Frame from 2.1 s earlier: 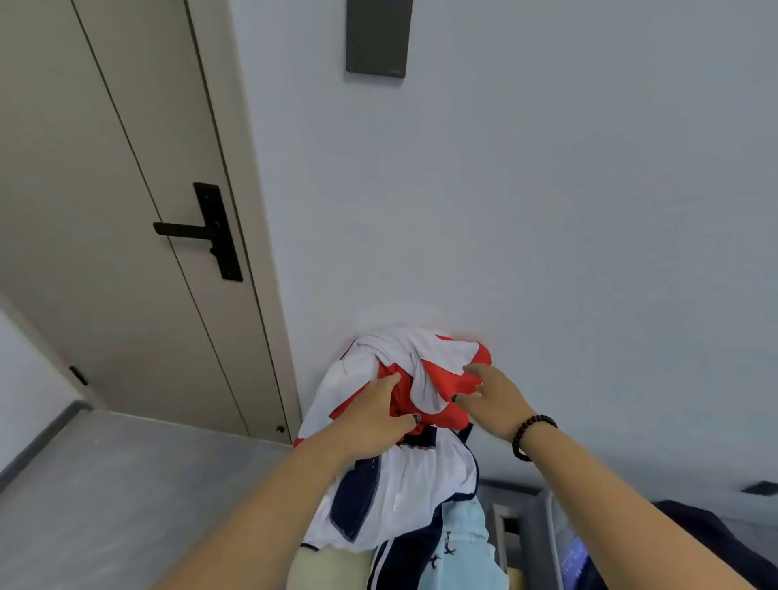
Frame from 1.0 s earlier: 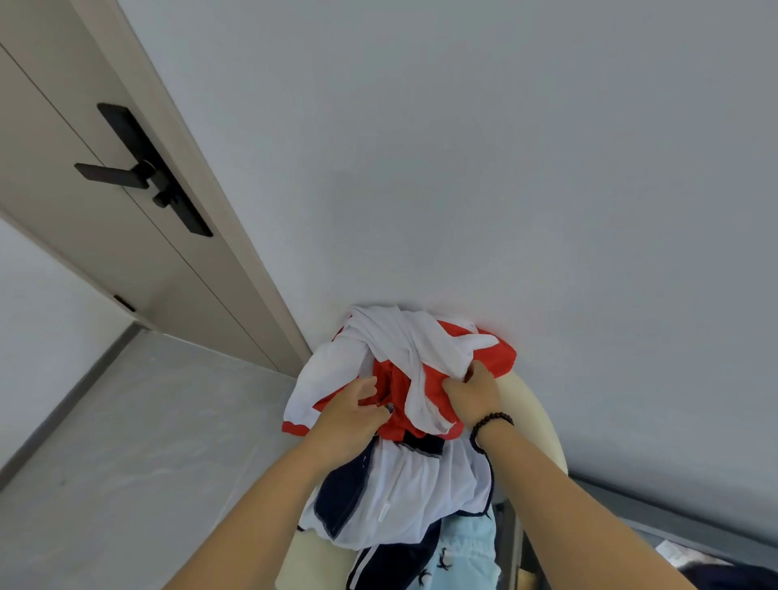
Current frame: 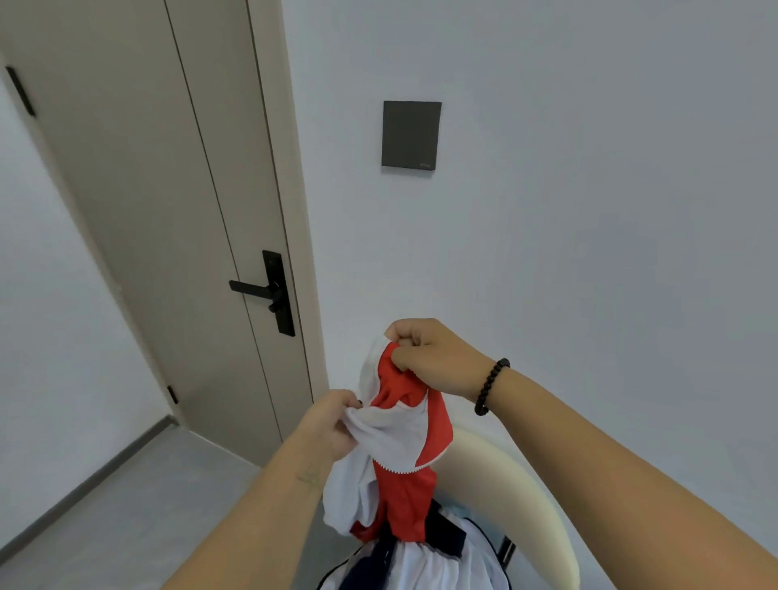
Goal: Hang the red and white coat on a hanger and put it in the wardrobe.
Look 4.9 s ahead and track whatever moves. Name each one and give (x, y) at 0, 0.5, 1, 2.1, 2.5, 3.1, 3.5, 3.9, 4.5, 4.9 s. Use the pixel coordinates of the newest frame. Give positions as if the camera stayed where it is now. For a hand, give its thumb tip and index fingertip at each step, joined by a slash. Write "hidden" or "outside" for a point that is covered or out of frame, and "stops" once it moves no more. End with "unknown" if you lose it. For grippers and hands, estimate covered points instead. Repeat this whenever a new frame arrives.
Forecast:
red and white coat: (391, 438) (270, 538) outside hidden hidden hidden hidden hidden hidden hidden
left hand: (358, 418)/(367, 406) (222, 420)/(228, 417) outside unknown
right hand: (402, 356)/(390, 360) (346, 507)/(337, 490) outside unknown

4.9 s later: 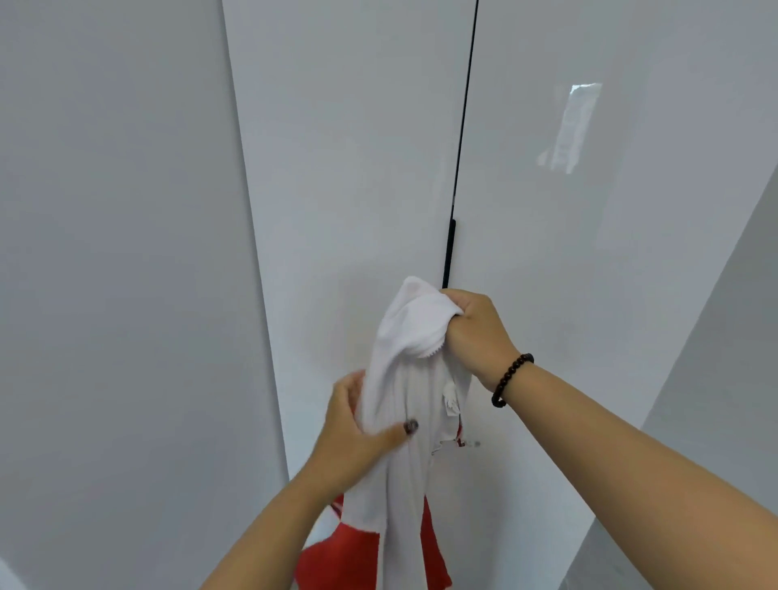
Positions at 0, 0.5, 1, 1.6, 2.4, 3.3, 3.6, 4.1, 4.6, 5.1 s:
red and white coat: (395, 450) (405, 416) (383, 409) (412, 369) (336, 445) (295, 415) (340, 379) (365, 360) (338, 382) (345, 462)
white wardrobe door with black handle: (590, 268) (590, 268) (590, 268) (590, 268) (590, 268) (590, 268) (590, 268) (541, 275) (574, 291) (621, 327)
left hand: (416, 423)/(374, 371) (334, 324)/(347, 348) (414, 288)/(412, 294) (395, 401)/(398, 395) (354, 373)/(325, 359) (293, 380)/(318, 383) (332, 345)/(347, 350) (348, 326)/(357, 337) (325, 336)/(334, 347) (344, 396)/(355, 406)
right hand: (444, 317)/(432, 326) (513, 331)/(528, 332) (401, 353)/(407, 355) (439, 262)/(432, 248) (383, 371)/(373, 382) (311, 323)/(296, 319) (383, 311)/(392, 291) (440, 299)/(445, 279) (438, 310)/(452, 305) (487, 375)/(509, 378)

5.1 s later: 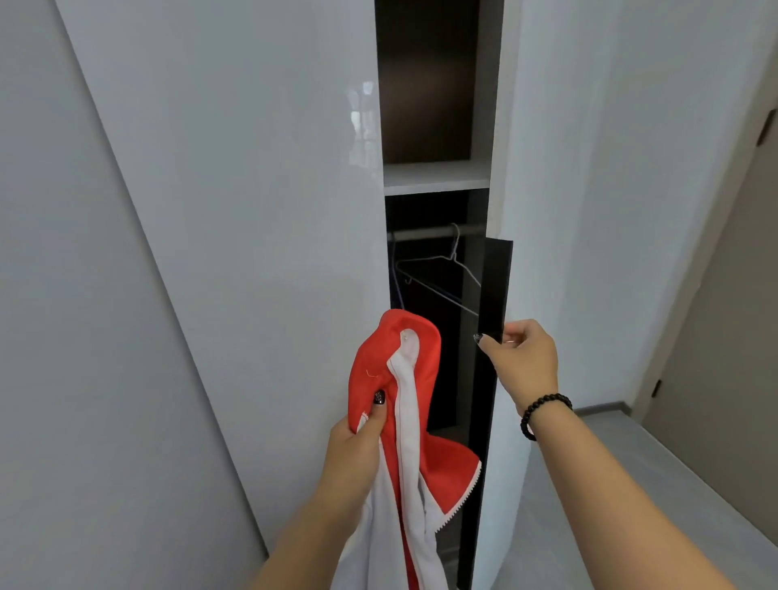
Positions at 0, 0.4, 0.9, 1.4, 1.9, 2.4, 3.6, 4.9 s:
red and white coat: (401, 456) (528, 450) (670, 452) (666, 460) (579, 432) (457, 404) (448, 334) (435, 333)
white wardrobe door with black handle: (535, 268) (569, 277) (608, 256) (602, 271) (626, 276) stops
thin beige hanger: (447, 277) (447, 277) (447, 277) (447, 277) (447, 277) (447, 277) (447, 277) (474, 285)
left hand: (376, 396)/(384, 403) (509, 374)/(507, 382) (643, 383)/(628, 389) (635, 392)/(616, 400) (557, 358)/(560, 368) (433, 337)/(440, 349) (449, 284)/(444, 283) (426, 291)/(424, 291)
right hand: (479, 332)/(497, 329) (574, 355)/(602, 354) (736, 364)/(758, 360) (771, 360)/outside (585, 373)/(584, 342) (490, 332)/(502, 350) (499, 274)/(495, 272) (473, 269)/(474, 261)

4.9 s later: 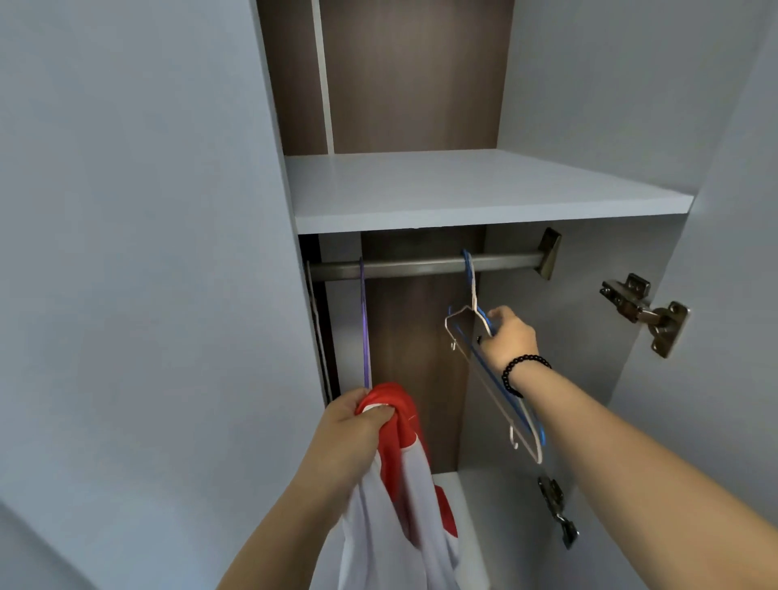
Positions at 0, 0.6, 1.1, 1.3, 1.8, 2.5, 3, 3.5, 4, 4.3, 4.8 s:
red and white coat: (395, 493) (338, 552) outside outside (336, 557) (356, 511) outside outside outside outside hidden
blue hanger: (496, 362) (496, 362) (496, 362) (496, 362) (496, 362) (477, 345) (541, 420) (600, 582) outside hidden hidden
thin beige hanger: (484, 359) (483, 361) (452, 355) (422, 360) (393, 375) stops
left hand: (387, 402)/(388, 394) (338, 435)/(348, 438) (303, 487)/(318, 490) (302, 495)/(317, 497) (339, 450)/(347, 447) (355, 429)/(358, 424) (354, 491)/(358, 482) (291, 588)/outside outside outside outside
right hand: (483, 333)/(486, 318) (492, 326)/(489, 328) (462, 329)/(450, 324) (435, 331)/(428, 330) (428, 332)/(431, 322) (473, 322)/(464, 314) (545, 384)/(537, 395) (605, 553)/outside outside unknown

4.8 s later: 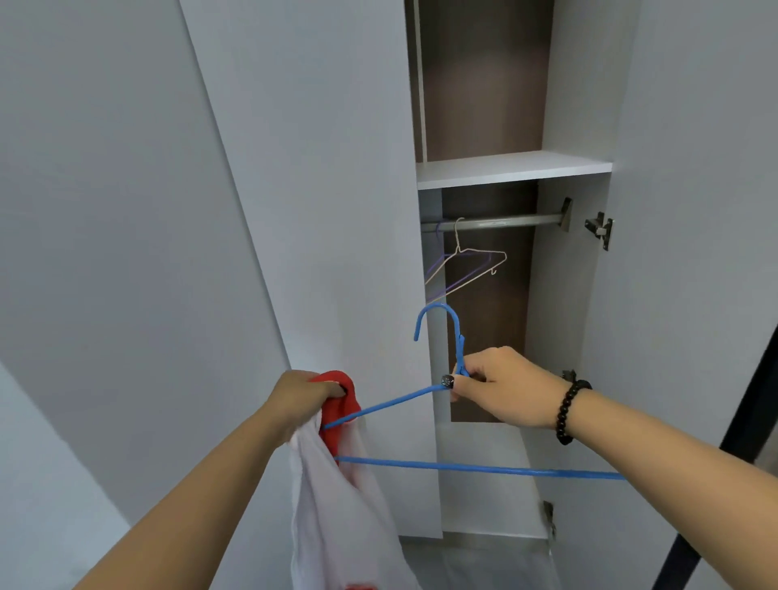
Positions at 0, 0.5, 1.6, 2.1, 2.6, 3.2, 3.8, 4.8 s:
red and white coat: (340, 493) (317, 468) (250, 423) (244, 439) (276, 444) (222, 425) (250, 460) (401, 434)
blue hanger: (462, 420) (358, 401) (260, 337) (227, 349) (241, 372) (261, 373) (256, 401) (395, 372)
left hand: (339, 394)/(334, 399) (366, 369)/(364, 366) (275, 313)/(278, 310) (243, 322)/(249, 318) (231, 359)/(235, 357) (266, 346)/(271, 349) (246, 368)/(226, 380) (371, 366)/(358, 383)
right hand: (443, 376)/(451, 396) (381, 359)/(380, 382) (412, 394)/(402, 398) (346, 409)/(346, 412) (520, 379)/(495, 386) (320, 417)/(314, 373) (340, 425)/(342, 438) (520, 371)/(528, 383)

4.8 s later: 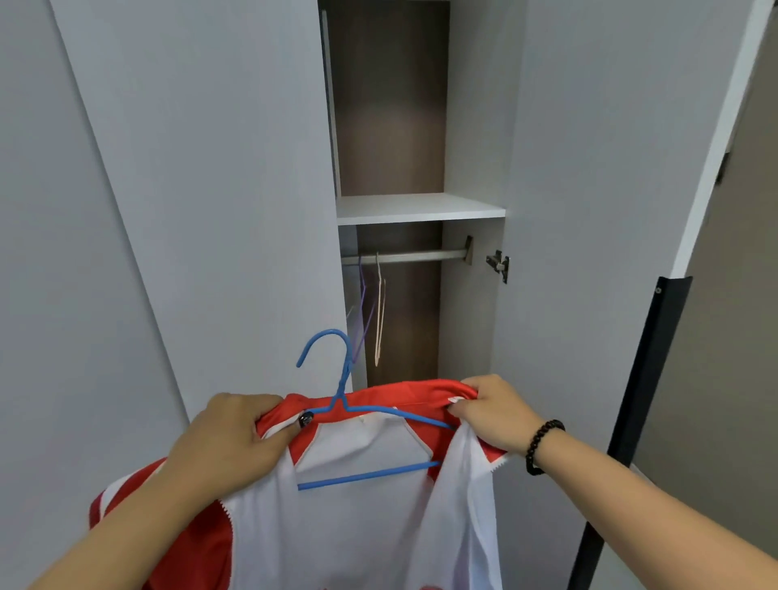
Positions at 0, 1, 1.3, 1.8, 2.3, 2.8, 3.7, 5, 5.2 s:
red and white coat: (340, 493) (488, 461) (471, 403) (449, 375) (448, 389) (439, 428) (358, 533) (299, 557) (361, 519)
plain white wardrobe door: (231, 243) (231, 243) (231, 243) (231, 243) (259, 278) (243, 300) (127, 350) (55, 397) (55, 397)
blue hanger: (350, 438) (522, 392) (511, 355) (482, 357) (484, 365) (480, 389) (422, 468) (368, 480) (418, 451)
left hand: (302, 419)/(289, 443) (518, 396)/(492, 381) (469, 360)/(461, 333) (354, 331)/(354, 304) (335, 361)/(332, 370) (320, 369)/(319, 363) (116, 497)/(133, 486) (328, 522)/(334, 523) (384, 496)/(393, 490)
right hand: (451, 406)/(461, 417) (528, 399)/(517, 393) (510, 373)/(505, 368) (475, 380)/(473, 358) (476, 385)/(478, 368) (476, 406)/(478, 395) (417, 508)/(419, 488) (361, 509)/(344, 509) (415, 479)/(400, 475)

